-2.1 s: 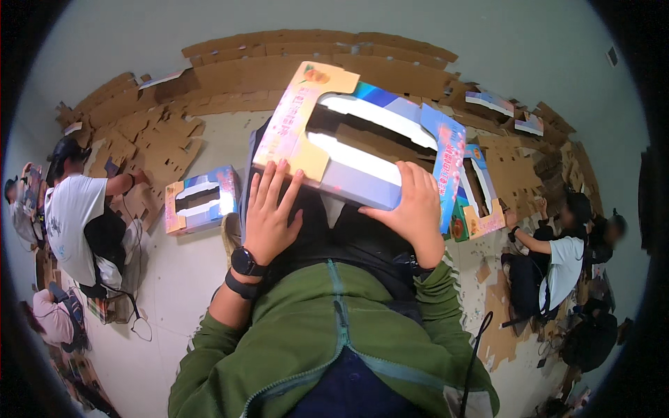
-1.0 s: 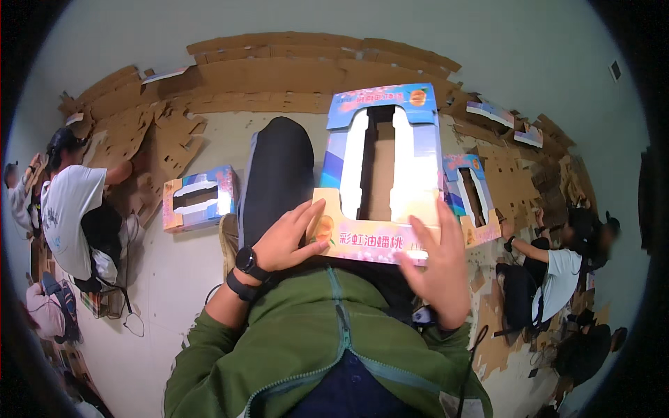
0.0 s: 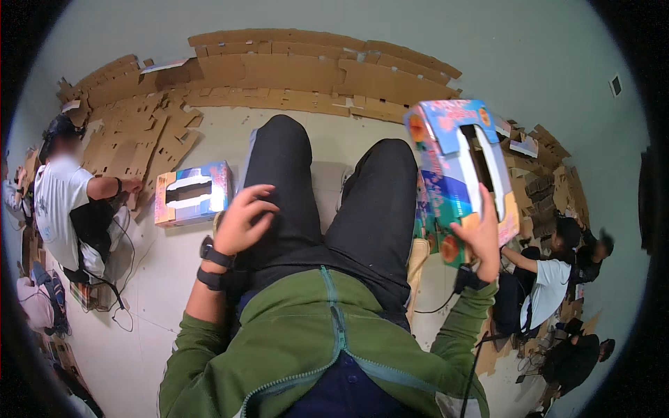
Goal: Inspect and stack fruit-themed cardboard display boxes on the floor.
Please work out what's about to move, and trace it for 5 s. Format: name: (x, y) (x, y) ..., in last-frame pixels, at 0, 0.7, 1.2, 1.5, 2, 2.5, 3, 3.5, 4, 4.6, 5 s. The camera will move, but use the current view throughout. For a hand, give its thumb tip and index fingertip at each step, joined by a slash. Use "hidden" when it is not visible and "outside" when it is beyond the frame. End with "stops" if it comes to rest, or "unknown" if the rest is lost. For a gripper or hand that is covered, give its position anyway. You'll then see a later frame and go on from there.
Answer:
colorful peach-print cardboard box: (465, 180) (476, 195) (477, 200) (473, 197) stops
colorful peach-print cardboard box: (192, 193) (192, 193) (192, 193) (192, 193) (192, 193) (192, 193) (196, 190) (196, 198) (209, 178) (245, 120) (329, 181)
left hand: (268, 219)/(273, 210) (236, 207)/(238, 199) (244, 208)/(243, 201) (247, 206)/(246, 199) (249, 205)/(247, 198) (216, 195)/(213, 190) (220, 208)/(207, 198) (225, 223)/(209, 207) (221, 191)/(211, 184) (290, 204)/(258, 142) (393, 236)/(379, 217)
right hand: (453, 225)/(482, 184) (467, 221)/(478, 199) (468, 221)/(478, 204) (463, 218)/(473, 201) (458, 211)/(469, 197) (458, 205)/(472, 195) (438, 219)/(438, 217) (430, 248)/(429, 248) (437, 229)/(437, 230) (463, 203)/(461, 196) (362, 261)/(375, 223)

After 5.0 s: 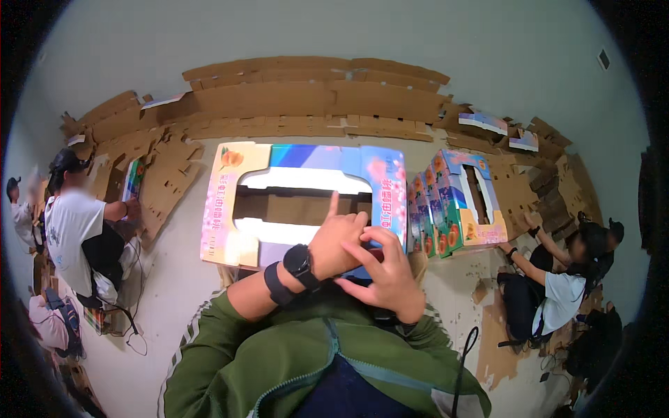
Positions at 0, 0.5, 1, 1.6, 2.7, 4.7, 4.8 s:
colorful peach-print cardboard box: (304, 207) (310, 206) (318, 197) (324, 203) stops
left hand: (376, 254)/(361, 236) (277, 285)/(277, 225) (285, 267)/(282, 205) (304, 274)/(306, 216) (306, 271)/(312, 218) stops
right hand: (342, 280)/(347, 243) (336, 275)/(359, 221) (349, 265)/(372, 216) (339, 278)/(352, 221) stops

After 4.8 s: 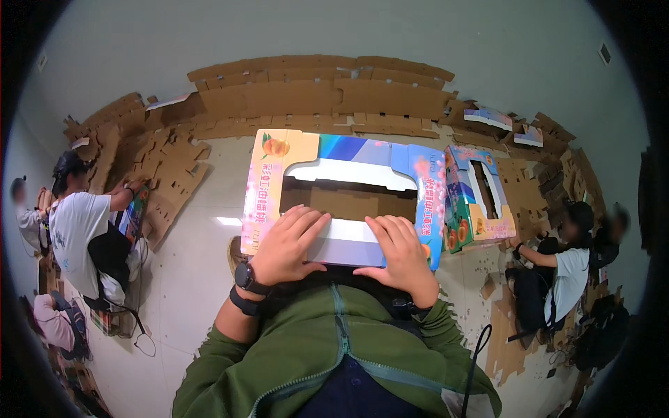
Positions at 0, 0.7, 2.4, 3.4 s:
colorful peach-print cardboard box: (345, 200) (344, 199) (359, 198) (394, 167)
left hand: (321, 269)/(329, 216) (321, 267)/(330, 214) (296, 258)/(289, 201) (345, 274)/(356, 249)
right hand: (357, 271)/(371, 219) (358, 272)/(371, 218) (423, 226)/(398, 192) (383, 243)/(412, 186)

